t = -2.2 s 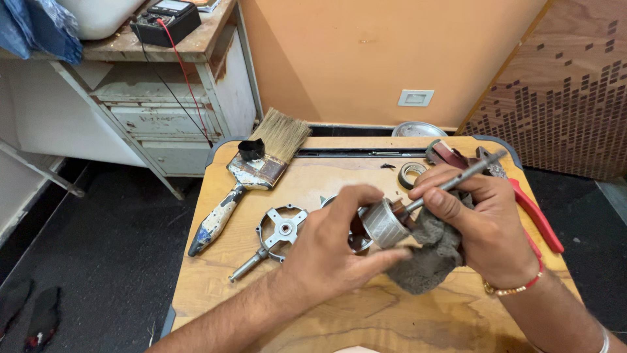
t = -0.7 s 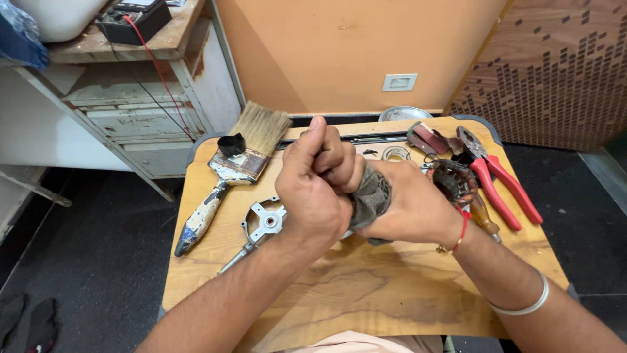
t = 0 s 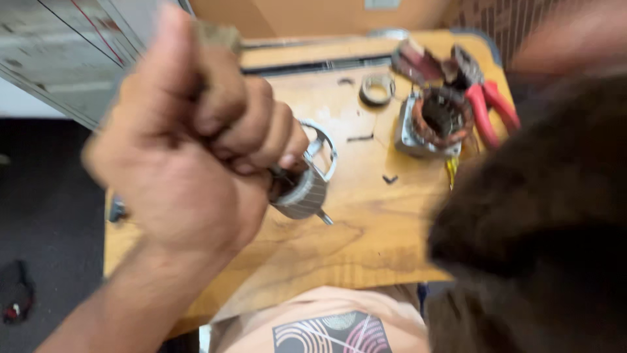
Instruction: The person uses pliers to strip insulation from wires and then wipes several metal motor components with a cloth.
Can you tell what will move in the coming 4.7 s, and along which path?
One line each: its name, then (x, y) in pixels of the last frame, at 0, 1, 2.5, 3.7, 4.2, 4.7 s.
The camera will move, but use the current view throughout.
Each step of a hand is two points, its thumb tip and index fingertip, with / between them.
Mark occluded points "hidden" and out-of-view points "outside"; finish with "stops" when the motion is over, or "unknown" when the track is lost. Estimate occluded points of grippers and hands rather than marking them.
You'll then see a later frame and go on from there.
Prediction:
metal motor rotor with shaft: (299, 191) (297, 206) (300, 164) (284, 175) (263, 164) (247, 155)
grey cloth rag: (534, 226) (475, 248) (355, 176) (373, 225) (352, 228) (319, 174)
left hand: (141, 29)/(196, 132) (171, 88)/(206, 164) (111, 33)/(171, 116) (104, 44)/(151, 124) (84, 46)/(132, 118) (57, 56)/(110, 123)
right hand: (467, 235)/(477, 214) (522, 236)/(508, 242) (337, 218)/(374, 211) (325, 200)/(328, 221) (317, 194)/(339, 211) (326, 203)/(354, 200)

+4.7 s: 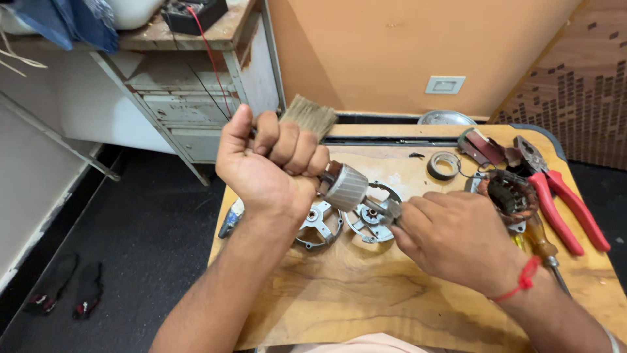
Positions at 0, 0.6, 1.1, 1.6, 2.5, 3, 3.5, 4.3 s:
metal motor rotor with shaft: (346, 187) (368, 223) (390, 259) (386, 239) (410, 173) (401, 184) (411, 234) (398, 195)
grey cloth rag: (392, 212) (385, 201) (390, 276) (457, 196) (469, 163) (497, 145) (514, 171) (553, 171)
left hand: (240, 107)/(258, 152) (305, 132)/(315, 179) (333, 158)/(330, 204) (306, 148)/(310, 192) (427, 195)/(407, 150) (409, 204)/(411, 174) (435, 253)/(424, 252) (407, 199)/(390, 179)
right hand: (397, 238)/(422, 240) (360, 238)/(374, 178) (415, 279)/(380, 261) (407, 210)/(418, 199) (441, 166)/(420, 156) (548, 119)/(497, 101) (563, 113)/(508, 148) outside/(551, 132)

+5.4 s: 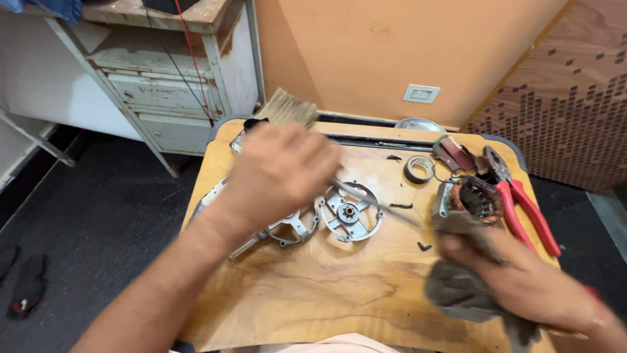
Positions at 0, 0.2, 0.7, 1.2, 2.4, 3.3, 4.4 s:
metal motor rotor with shaft: (319, 175) (277, 187) (347, 145) (360, 138) stops
grey cloth rag: (472, 279) (488, 273) (403, 286) (404, 289) (404, 188) (394, 198) (415, 188)
round metal motor end cover: (349, 211) (349, 211) (349, 211) (349, 211) (368, 201) (373, 209) (400, 245)
left hand: (336, 167)/(334, 152) (291, 200)/(274, 177) (352, 160)/(338, 148) (370, 167)/(357, 127) (368, 178)/(352, 180) (378, 203)/(396, 200) (392, 289)/(416, 201)
right hand: (447, 244)/(441, 243) (475, 246)/(472, 247) (384, 297)/(406, 277) (383, 301)/(404, 283) (421, 207)/(427, 186) (377, 188)/(409, 189) (426, 195)/(427, 177)

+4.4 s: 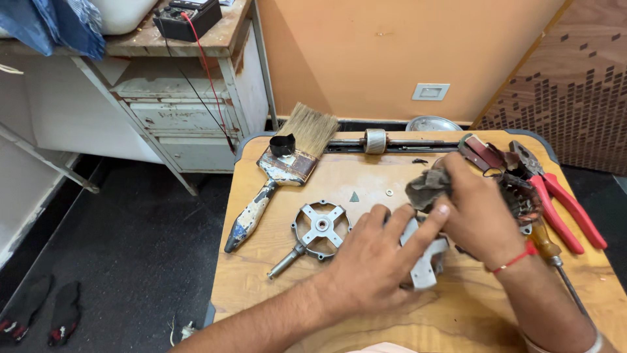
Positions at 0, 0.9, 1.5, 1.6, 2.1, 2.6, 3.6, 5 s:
grey cloth rag: (428, 188) (467, 241) (382, 236) (382, 243) (431, 223) (344, 218) (421, 202) (370, 226)
round metal motor end cover: (421, 250) (378, 236) (378, 231) (375, 230) (365, 244) stops
metal motor end cover with rod: (321, 227) (321, 227) (321, 227) (321, 227) (297, 232) (303, 226) (376, 214) (310, 210)
left hand: (418, 294)/(433, 203) (369, 283)/(357, 186) (339, 269)/(336, 195) (336, 269)/(329, 189) (324, 262)/(291, 196) (361, 263)/(305, 160) (328, 212)/(337, 219) (362, 221)/(322, 190)
right hand: (440, 195)/(439, 176) (488, 231)/(485, 199) (397, 268)/(374, 234) (409, 270)/(382, 243) (418, 233)/(426, 203) (365, 235)/(339, 187) (411, 143)/(402, 155) (370, 175)/(362, 168)

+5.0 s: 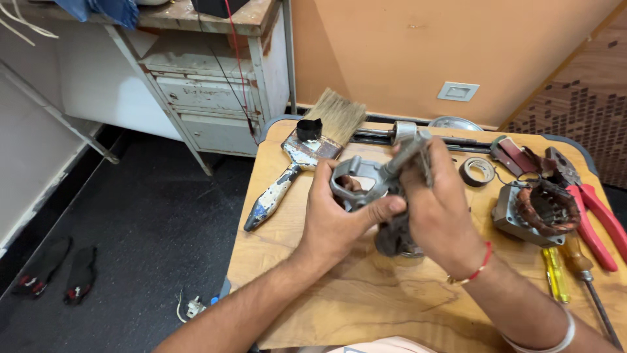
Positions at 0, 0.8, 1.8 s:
grey cloth rag: (402, 216) (441, 183) (441, 158)
metal motor end cover with rod: (362, 184) (385, 221) (376, 202)
left hand: (398, 208)/(356, 175) (423, 258)/(367, 224) (397, 229)/(375, 226)
right hand: (409, 164)/(401, 156) (448, 126)/(429, 150) (463, 107)/(443, 125)

